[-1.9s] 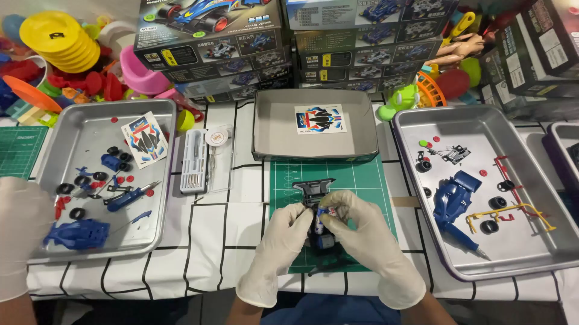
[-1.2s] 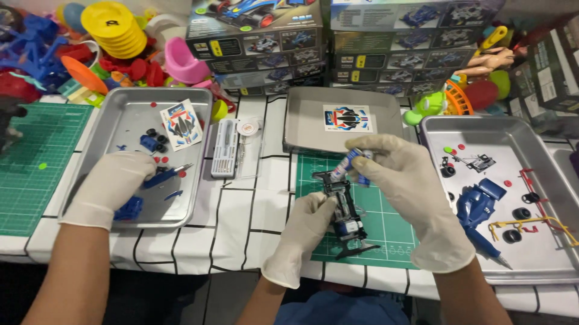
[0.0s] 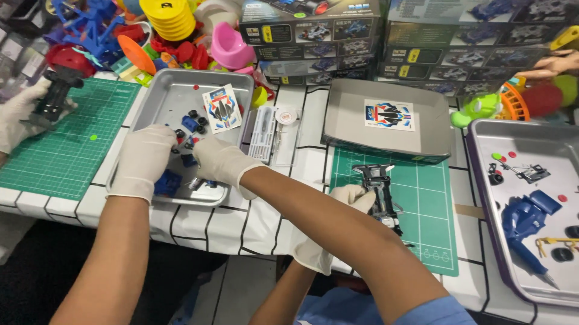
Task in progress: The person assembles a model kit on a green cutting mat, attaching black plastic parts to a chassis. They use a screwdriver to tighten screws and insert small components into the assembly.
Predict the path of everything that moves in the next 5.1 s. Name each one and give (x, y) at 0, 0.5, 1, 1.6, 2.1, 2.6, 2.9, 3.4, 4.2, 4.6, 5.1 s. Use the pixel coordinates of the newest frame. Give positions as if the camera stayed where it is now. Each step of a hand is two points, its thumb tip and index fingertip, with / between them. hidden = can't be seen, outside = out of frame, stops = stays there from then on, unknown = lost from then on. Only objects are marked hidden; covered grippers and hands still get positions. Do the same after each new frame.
black model car chassis: (381, 200) (380, 228) (383, 217) (388, 218) (388, 218) (388, 220) (384, 226) (385, 227) (387, 227) (389, 228) (392, 226)
left hand: (166, 133)/(170, 142) (325, 176)/(319, 190) (371, 202)/(358, 214) (377, 202)/(364, 216) (380, 201)/(379, 215) (385, 200)/(391, 195) (377, 203)/(383, 209) (375, 201)/(363, 214) (374, 202)/(366, 213) (377, 206)/(367, 193) (378, 202)/(356, 212)
right hand: (200, 173)/(203, 169) (370, 164)/(366, 171) (385, 211)/(380, 209) (398, 198)/(393, 194) (387, 199)/(388, 192) (388, 199)/(388, 192) (388, 203)/(386, 195) (401, 206)/(405, 194) (397, 209)/(397, 211) (395, 211)/(411, 206) (394, 211)/(410, 215)

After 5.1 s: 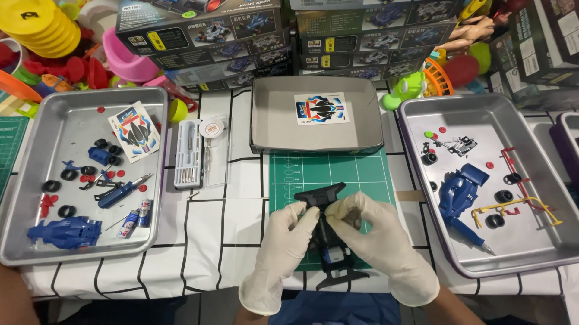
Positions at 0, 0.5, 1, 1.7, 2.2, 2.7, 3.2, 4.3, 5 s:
black model car chassis: (330, 237) (329, 239) (327, 240) (330, 241) (327, 232) (320, 229) (319, 229) (327, 233) (329, 235)
blue-handled screwdriver: (470, 234) (470, 234) (470, 234) (470, 234) (475, 231) (499, 238) (492, 237) stops
left hand: (315, 211)/(292, 229) (322, 208)/(316, 227) (321, 216)/(309, 200) (317, 215)/(296, 228) (314, 209)/(302, 222) (307, 209)/(292, 218) (307, 210)/(305, 222) (313, 210)/(293, 219) (315, 212)/(293, 222)
right hand: (330, 220)/(345, 224) (329, 216)/(335, 218) (336, 215)/(338, 216) (347, 231)/(343, 219) (473, 238)/(465, 224) (508, 245)/(496, 239) (467, 199)/(482, 178) (485, 146)/(463, 139) (463, 137)/(460, 141)

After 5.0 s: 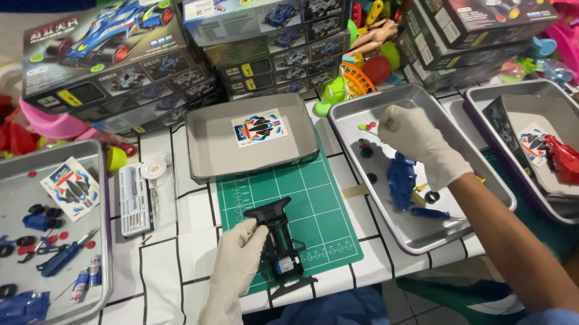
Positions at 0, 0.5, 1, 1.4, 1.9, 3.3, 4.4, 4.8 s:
left hand: (264, 229)/(241, 244) (262, 232)/(239, 248) (262, 232)/(241, 249) (263, 233)/(241, 248) (262, 232)/(240, 248) (264, 232)/(241, 250) (270, 235)/(251, 254) (270, 234)/(253, 253)
right hand: (385, 129)/(384, 133) (323, 224)/(320, 212) (299, 225)/(297, 219) (291, 225)/(288, 220) (278, 227)/(274, 220) (294, 218)/(302, 194) (285, 233)/(286, 205) (286, 234)/(286, 206)

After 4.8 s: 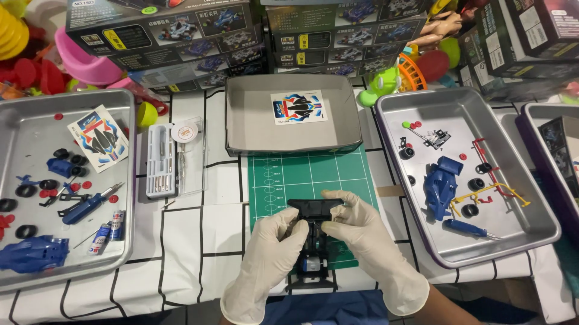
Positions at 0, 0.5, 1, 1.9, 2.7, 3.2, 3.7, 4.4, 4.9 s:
black model car chassis: (314, 244) (318, 245) (320, 242) (314, 240) (305, 239) (302, 234) (305, 235) (304, 244) (303, 245)
small black plastic cover piece: (439, 140) (439, 140) (439, 140) (439, 140) (439, 140) (439, 140) (445, 143) (372, 189) (356, 196)
left hand: (304, 223)/(287, 239) (307, 224)/(296, 244) (308, 225)/(294, 244) (299, 220)/(278, 240) (286, 218)/(267, 232) (283, 212)/(286, 223) (287, 215)/(274, 230) (285, 219)/(264, 234) (285, 220)/(264, 237)
right hand: (323, 225)/(324, 196) (319, 227)/(321, 201) (319, 224)/(313, 199) (315, 222)/(322, 211) (390, 227)/(374, 232) (493, 165)/(481, 153) (456, 144)/(453, 142) (383, 195)/(383, 176) (365, 199)/(357, 182)

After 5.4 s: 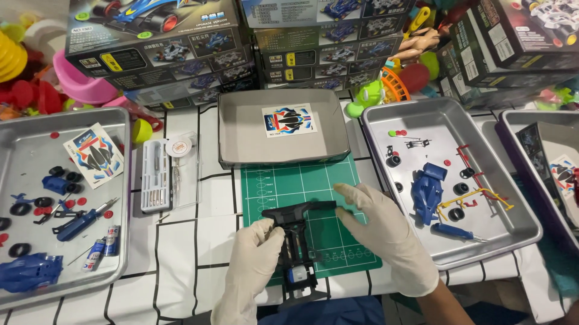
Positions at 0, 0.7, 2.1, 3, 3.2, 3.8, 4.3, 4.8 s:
black model car chassis: (296, 253) (298, 251) (296, 252) (297, 253) (298, 255) (304, 257) (306, 257) (310, 255)
small black plastic cover piece: (323, 206) (314, 227) (299, 230) (300, 230) (300, 234) (306, 239) (307, 239) (312, 237)
left hand: (278, 231)/(260, 246) (286, 232)/(278, 249) (279, 225)/(266, 250) (286, 229)/(266, 253) (286, 234)/(260, 260) (291, 237)/(272, 262) (293, 238)/(278, 259) (299, 236)/(307, 244)
right hand: (338, 210)/(334, 185) (320, 235)/(316, 212) (309, 238)/(301, 218) (312, 236)/(312, 223) (324, 241)/(323, 222) (320, 241)/(322, 234) (321, 241)/(323, 235) (324, 239)/(330, 234)

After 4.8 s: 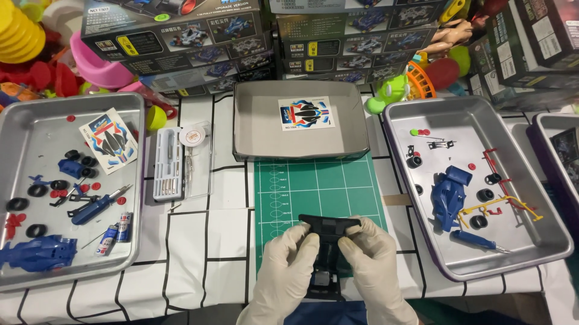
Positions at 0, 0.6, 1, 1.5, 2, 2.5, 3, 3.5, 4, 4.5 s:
black model car chassis: (326, 256) (323, 256) (324, 258) (312, 264) (322, 267) (329, 265) (341, 262) (331, 254) (340, 250) (317, 238)
left hand: (315, 236)/(324, 245) (312, 236)/(320, 240) (312, 229)/(293, 257) (303, 222)/(276, 248) (310, 227)/(278, 251) (308, 233)/(278, 260) (349, 280)/(335, 258) (318, 233)/(316, 249) (331, 223)/(327, 235) (299, 212)/(299, 227)
right hand: (340, 240)/(347, 236) (337, 237)/(339, 234) (335, 233)/(331, 230) (340, 242)/(345, 228) (337, 238)/(340, 228) (340, 238)/(343, 228) (352, 244)/(353, 236) (346, 235)/(343, 233) (350, 226)/(355, 226) (405, 263)/(389, 234)

